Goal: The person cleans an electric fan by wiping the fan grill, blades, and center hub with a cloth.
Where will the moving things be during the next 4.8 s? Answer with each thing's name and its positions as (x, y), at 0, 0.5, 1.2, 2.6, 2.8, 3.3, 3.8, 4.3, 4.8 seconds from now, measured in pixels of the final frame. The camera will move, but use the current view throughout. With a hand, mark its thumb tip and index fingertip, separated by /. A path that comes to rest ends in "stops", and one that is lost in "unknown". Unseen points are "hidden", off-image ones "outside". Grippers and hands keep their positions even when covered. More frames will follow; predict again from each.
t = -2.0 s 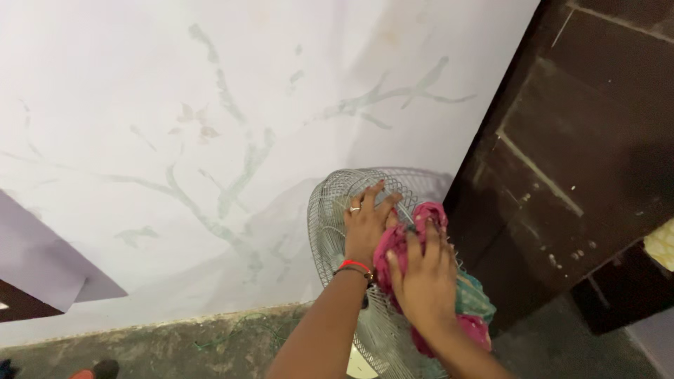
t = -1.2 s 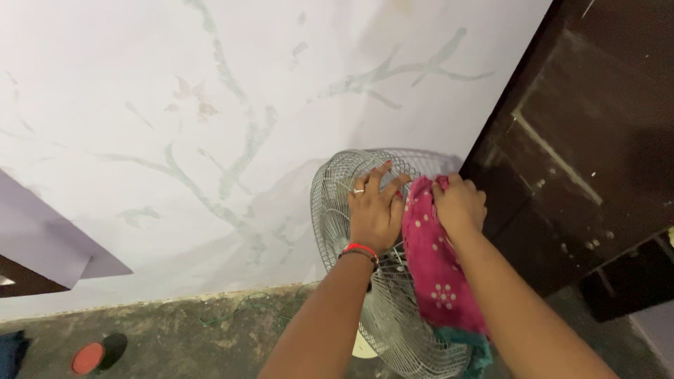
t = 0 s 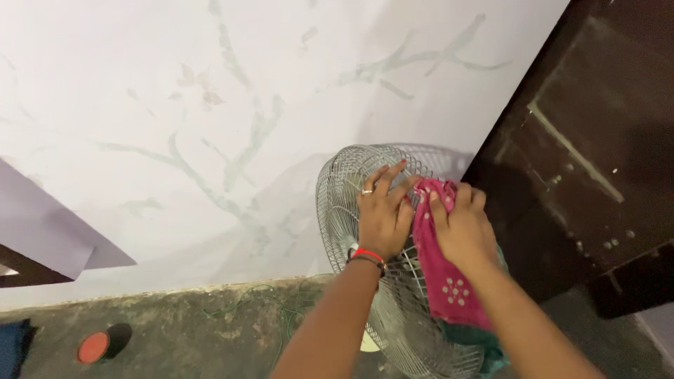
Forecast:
pink and teal patterned cloth: (451, 265) (448, 244) (462, 243) (465, 255) (469, 266) (474, 267) (466, 250) (463, 245) (450, 221)
electric fan with wire grill: (392, 265) (398, 260) (419, 267) (426, 254) (425, 253) (426, 263) (417, 255) stops
left hand: (408, 203)/(418, 180) (402, 207)/(413, 181) (403, 206)/(416, 181) (426, 269)/(411, 230) (419, 269)/(410, 233) (433, 278)/(416, 242) (427, 276)/(407, 235) stops
right hand: (434, 197)/(457, 187) (424, 169)/(436, 164) (450, 244)/(468, 215) (446, 261)/(448, 231) (445, 240)/(447, 212) (457, 226)/(451, 199) (439, 214)/(437, 195) (433, 205)/(433, 190) (411, 177)/(410, 157)

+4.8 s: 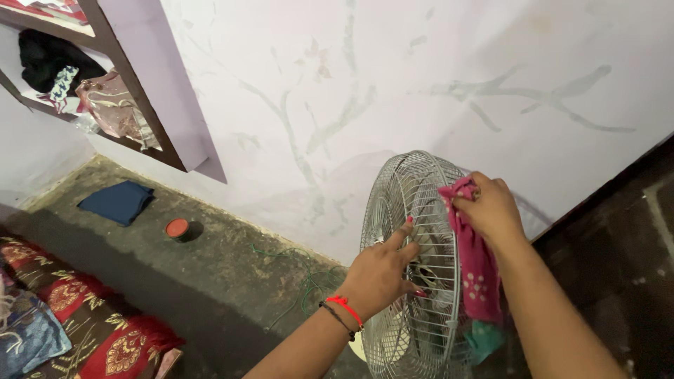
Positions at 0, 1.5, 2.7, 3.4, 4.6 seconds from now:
pink and teal patterned cloth: (476, 263) (473, 286) (478, 277) (475, 268) (481, 218)
electric fan with wire grill: (419, 268) (419, 271) (420, 279) (418, 275) (406, 257)
left hand: (416, 294)/(416, 250) (427, 218)/(424, 210) (433, 219)/(437, 199) (436, 218)/(440, 198) (433, 217)/(434, 196)
right hand: (456, 203)/(465, 185) (466, 303)/(479, 274) (458, 220)/(475, 199) (467, 268)/(485, 248) (444, 173)/(460, 157)

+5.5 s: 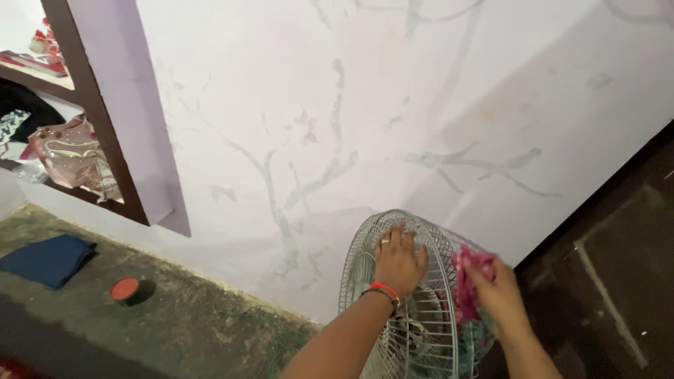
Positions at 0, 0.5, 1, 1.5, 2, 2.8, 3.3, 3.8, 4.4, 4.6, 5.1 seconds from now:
pink and teal patterned cloth: (470, 284) (451, 265) (452, 265) (449, 253) (425, 237) (439, 242) (446, 260) (467, 309) (449, 279) (456, 297) (452, 301)
electric fan with wire grill: (411, 305) (403, 292) (401, 288) (392, 268) (390, 262) (407, 277) (416, 291) (416, 306) (412, 295) (412, 293) (415, 301)
left hand: (423, 249)/(413, 232) (423, 250)/(407, 232) (419, 252)/(407, 246) (413, 253)/(400, 256) (405, 253)/(399, 257) (402, 245)/(400, 249) (403, 243)/(403, 243) (403, 243)/(404, 245) (416, 248)/(399, 235) (413, 250)/(397, 245) (412, 251)/(396, 228)
right hand: (468, 264)/(472, 266) (424, 223)/(426, 217) (422, 227)/(427, 223) (420, 226)/(423, 221) (405, 225)/(409, 217) (423, 224)/(423, 222) (443, 258)/(450, 241) (459, 325)/(468, 299) (431, 238)/(442, 231) (441, 242)/(450, 239) (464, 281)/(456, 283)

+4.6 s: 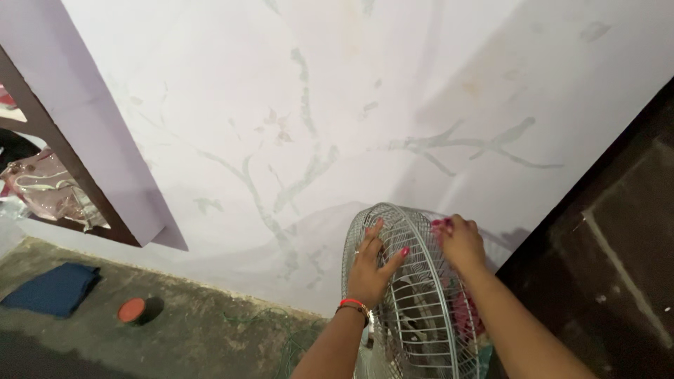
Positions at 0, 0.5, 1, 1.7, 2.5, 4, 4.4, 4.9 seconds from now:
pink and teal patterned cloth: (461, 290) (457, 294) (481, 333) (467, 320) (463, 276) (445, 300) (445, 304) (482, 335)
electric fan with wire grill: (409, 300) (413, 309) (417, 317) (424, 327) (436, 329) (429, 315) (429, 318) (425, 321)
left hand: (404, 253)/(388, 247) (404, 254)/(385, 228) (405, 249)/(389, 243) (440, 255)/(426, 239) (446, 253)/(431, 238) (434, 262)/(436, 242) stops
right hand: (440, 231)/(449, 227) (468, 272)/(461, 273) (429, 326)/(448, 294) (458, 326)/(481, 301) (467, 268)/(460, 263) (435, 286)/(426, 298) (438, 280)/(427, 281) (461, 309)/(448, 294)

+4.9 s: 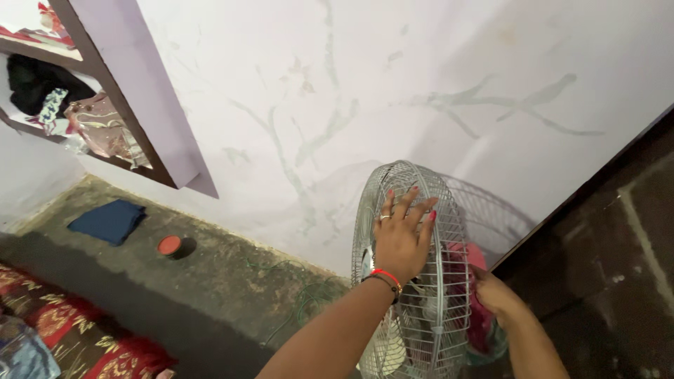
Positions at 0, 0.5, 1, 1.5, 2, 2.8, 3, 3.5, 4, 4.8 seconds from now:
pink and teal patterned cloth: (479, 311) (497, 299) (435, 217) (431, 205) (453, 265) (454, 236) (449, 237) (439, 278) (462, 273) (521, 253)
electric fan with wire grill: (411, 276) (407, 283) (407, 269) (408, 278) (402, 275) (404, 264) (400, 266) (385, 275) (393, 285) (411, 269)
left hand: (431, 220)/(435, 202) (415, 218)/(416, 194) (390, 273)/(382, 243) (403, 231)/(399, 200) (422, 195)/(412, 180) (434, 200)/(436, 193) (435, 203)/(432, 193) (419, 208)/(408, 190) (421, 208)/(403, 203) (433, 206)/(416, 208)
right hand: (461, 282)/(451, 268) (511, 267)/(505, 241) (425, 226)/(449, 196) (422, 203)/(441, 184) (426, 279)/(439, 254) (433, 232)/(449, 212) (427, 231)/(450, 213) (389, 322)/(433, 282) (433, 329)/(475, 268) (502, 295)/(534, 241)

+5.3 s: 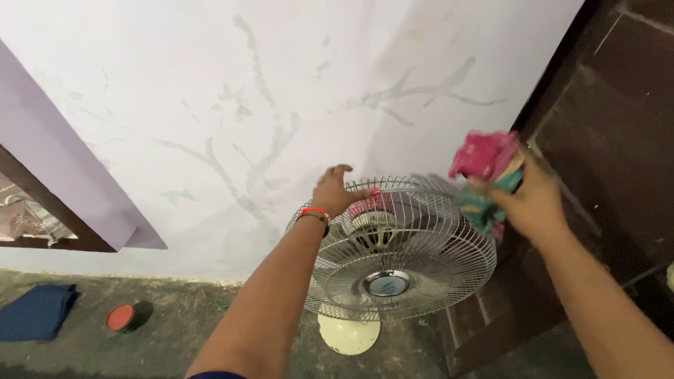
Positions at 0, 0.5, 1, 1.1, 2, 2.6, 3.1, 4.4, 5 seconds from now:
pink and teal patterned cloth: (487, 179) (411, 236) (401, 229) (399, 230) (410, 224) (407, 287) (445, 303) (420, 292) (421, 300)
electric fan with wire grill: (390, 249) (382, 248) (380, 243) (379, 244) (370, 242) (370, 247) (374, 248) (387, 246) (392, 245)
left hand: (376, 194)/(348, 170) (347, 189)/(350, 181) (347, 192)/(352, 184) (346, 193)/(352, 184) (346, 193)/(349, 184) (346, 190)/(350, 183) (345, 190)/(350, 184) (352, 187)/(349, 184) (354, 186)/(351, 183)
right hand: (474, 187)/(501, 148) (386, 194)/(411, 169) (398, 204)/(419, 181) (399, 205)/(418, 181) (397, 246)/(421, 222) (400, 315)/(410, 294) (480, 266)/(493, 264) (427, 282)/(431, 262) (421, 281)/(434, 258)

